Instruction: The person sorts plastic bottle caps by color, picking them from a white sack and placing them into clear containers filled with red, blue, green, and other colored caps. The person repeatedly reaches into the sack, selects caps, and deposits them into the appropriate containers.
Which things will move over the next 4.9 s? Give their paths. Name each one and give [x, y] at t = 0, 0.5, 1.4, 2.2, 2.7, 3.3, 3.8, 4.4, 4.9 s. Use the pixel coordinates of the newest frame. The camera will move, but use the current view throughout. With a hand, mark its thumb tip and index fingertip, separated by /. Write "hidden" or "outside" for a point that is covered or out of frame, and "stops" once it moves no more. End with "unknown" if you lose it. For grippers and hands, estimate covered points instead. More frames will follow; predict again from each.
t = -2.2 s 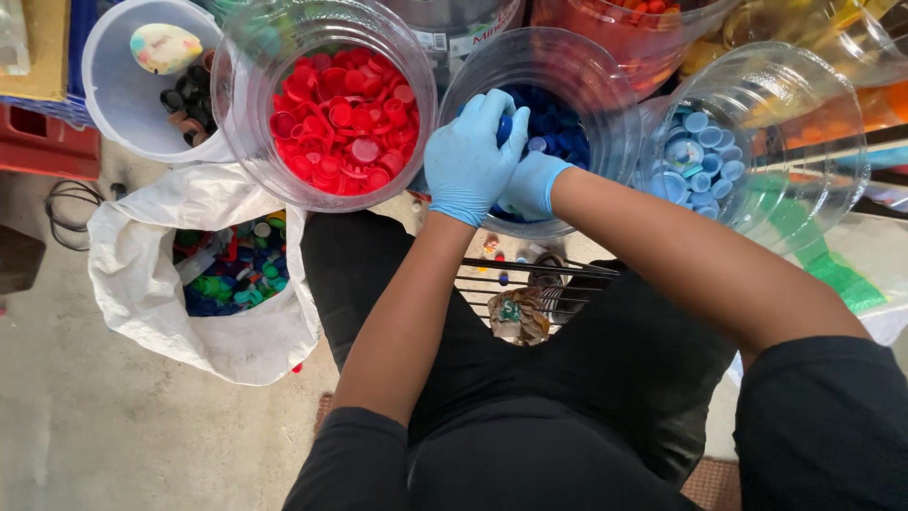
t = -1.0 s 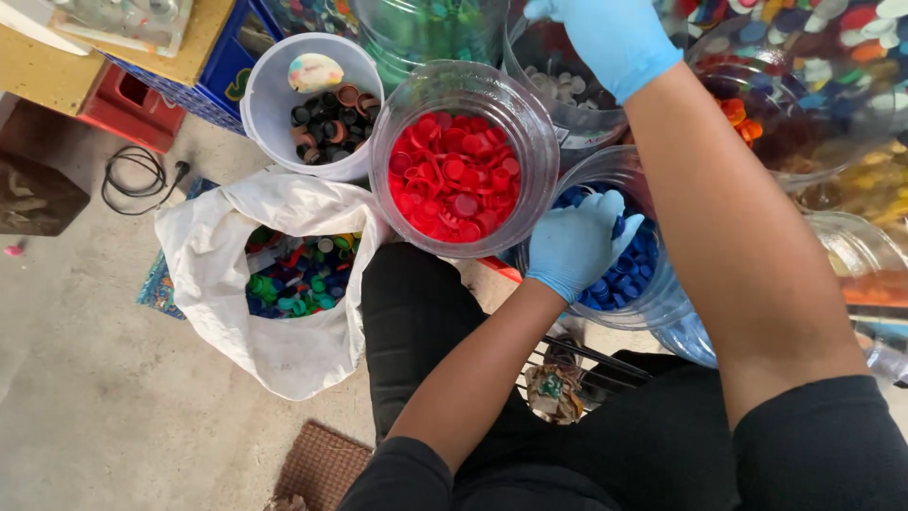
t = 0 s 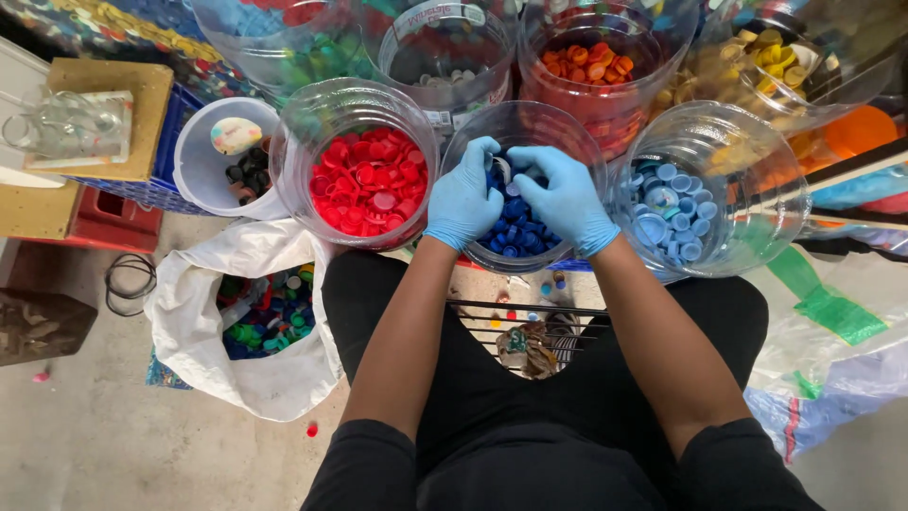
teal green bottle cap: hidden hidden [512, 186] [497, 189] [461, 161] [489, 170] [500, 190] [470, 141] outside
left hand: [492, 192]/[495, 147] [500, 191]/[511, 144] [517, 206]/[526, 142] [493, 198]/[521, 154] [483, 149]/[478, 135] [508, 154]/[507, 139] [533, 193]/[530, 167] [472, 169]/[489, 121] outside
right hand: [516, 177]/[509, 145] [525, 174]/[524, 137] [514, 190]/[510, 149] [511, 184]/[505, 160] [506, 197]/[491, 198] [492, 190]/[490, 180] [539, 174]/[534, 165] [524, 330]/[501, 327] [511, 330]/[499, 330]

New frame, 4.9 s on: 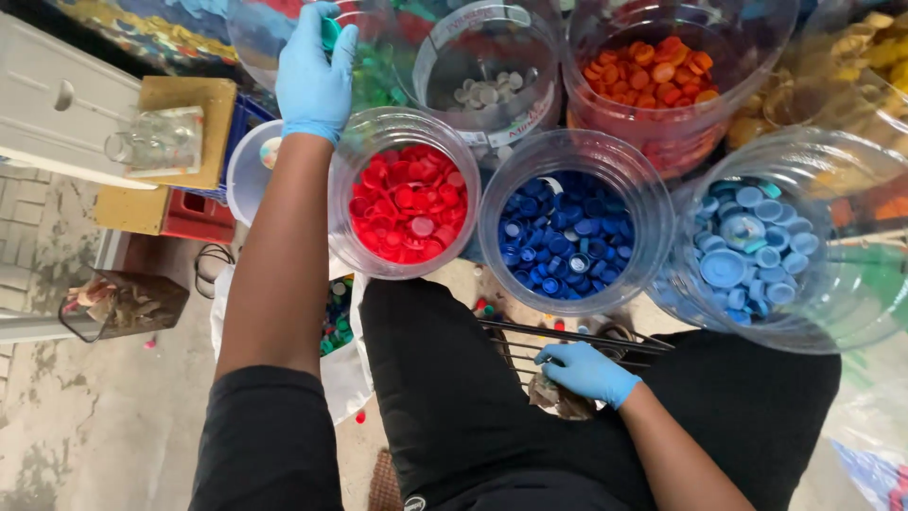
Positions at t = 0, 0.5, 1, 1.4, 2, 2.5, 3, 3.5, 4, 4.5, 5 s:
dark blue cap with liner: [586, 227] [586, 227] [585, 220] [585, 214] [603, 274] [587, 298] [572, 322] [551, 335] [650, 268] hidden hidden
left hand: [353, 30]/[342, 21] [513, 114]/[512, 118] [565, 235]/[573, 226] [586, 230]/[583, 212] [616, 294]/[602, 272] [594, 326]/[585, 294] [562, 324]/[566, 321] [528, 288]/[572, 287] [540, 326]/[555, 298] [551, 333]/[563, 328] [573, 333]/[584, 334]
right hand: [547, 366]/[535, 362] [544, 364]/[537, 365] [537, 372]/[537, 370] [538, 376]/[539, 366] [608, 300]/[620, 258] [571, 313]/[576, 281] [559, 330]/[557, 292] [546, 344]/[533, 312] [639, 287]/[689, 230] [620, 237]/[620, 241] [637, 227]/[635, 234]

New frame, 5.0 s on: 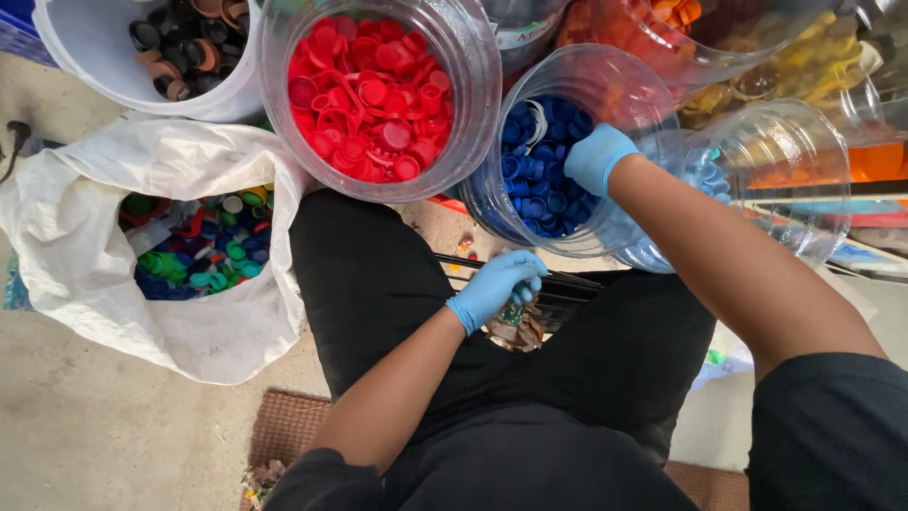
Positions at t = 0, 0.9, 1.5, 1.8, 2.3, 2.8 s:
dark blue cap with liner: hidden [671, 203] [628, 320] [613, 340] [587, 364] [583, 365]
left hand: [535, 270]/[544, 272] [556, 285]/[568, 275] [614, 311]/[617, 271] [616, 341]/[607, 294] [615, 374]/[612, 343] [615, 389]/[611, 365]
right hand: [598, 169]/[591, 176] [652, 216]/[653, 165] [642, 351]/[647, 274] [621, 366]/[648, 310] [607, 383]/[617, 371] [579, 375]/[597, 364]

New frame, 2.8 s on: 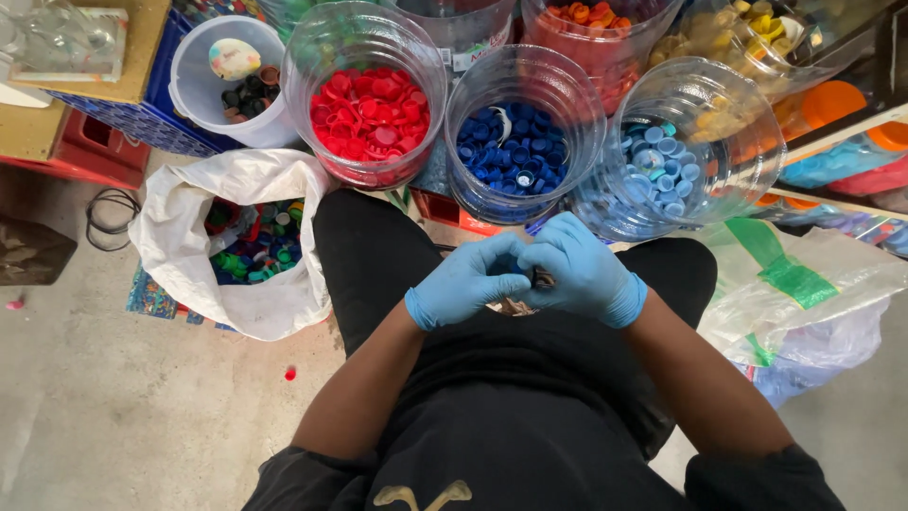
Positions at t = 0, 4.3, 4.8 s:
left hand: [538, 280]/[535, 263] outside [324, 16]/[344, 19]

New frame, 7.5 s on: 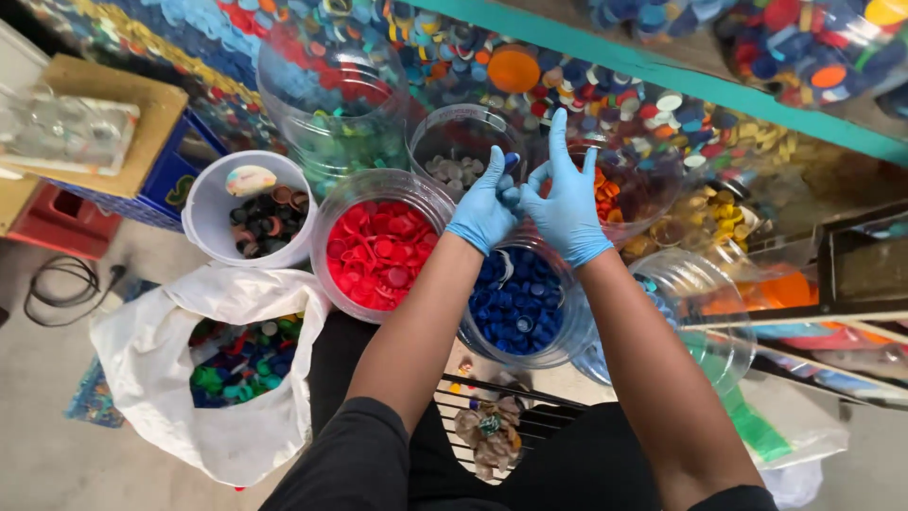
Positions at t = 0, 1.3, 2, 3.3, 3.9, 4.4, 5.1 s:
large yellow cap: hidden hidden hidden [219, 359] [202, 370] [187, 375] [198, 372]
handful of mixed bottle caps: hidden hidden hidden [254, 369] [242, 376] [230, 374] [237, 382]
left hand: [498, 146]/[516, 158] [501, 279]/[501, 236] [283, 346]/[273, 327] [249, 351]/[235, 350] [227, 356]/[218, 357] [219, 355]/[212, 357] [230, 354]/[218, 349]
right hand: [523, 196]/[553, 116] [568, 385]/[546, 366] [490, 426]/[490, 409] [554, 426]/[544, 410] [571, 434]/[559, 413] [576, 421]/[562, 403] [555, 435]/[537, 422]

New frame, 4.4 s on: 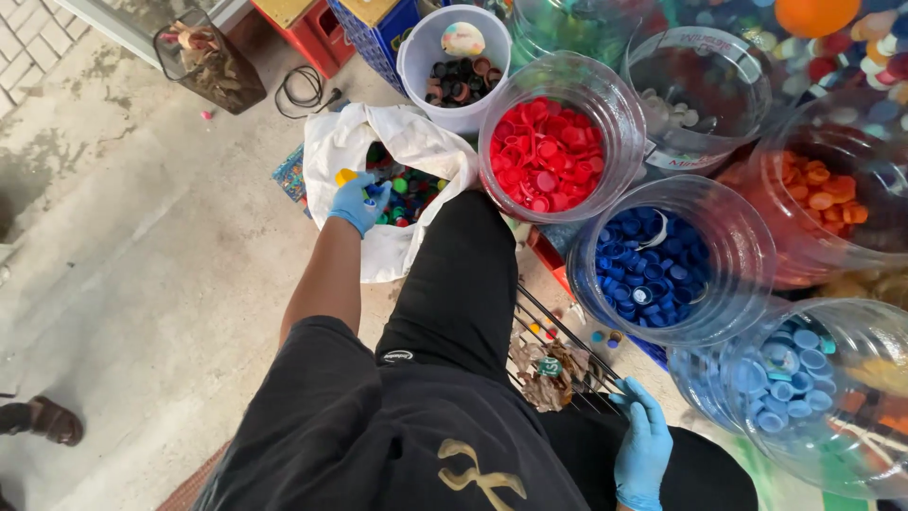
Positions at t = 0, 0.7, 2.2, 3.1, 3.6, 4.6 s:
large yellow cap: [346, 177] [355, 174] [510, 326] [552, 323] [580, 345] [610, 382]
bright green bottle cap: hidden hidden hidden hidden [566, 324] [563, 175]
handful of mixed bottle caps: [373, 194] [376, 198] [496, 370] [533, 350] [553, 340] [552, 214]
left hand: [372, 175]/[368, 175] [381, 173]/[374, 165] [529, 368]/[533, 345] [558, 347]/[565, 335] [577, 380]/[586, 349] [575, 168]/[589, 197]
right hand: [633, 404]/[630, 382] [604, 401]/[594, 381] [535, 354]/[556, 321] [566, 338]/[598, 302] [579, 355]/[611, 329] [603, 394]/[635, 365]

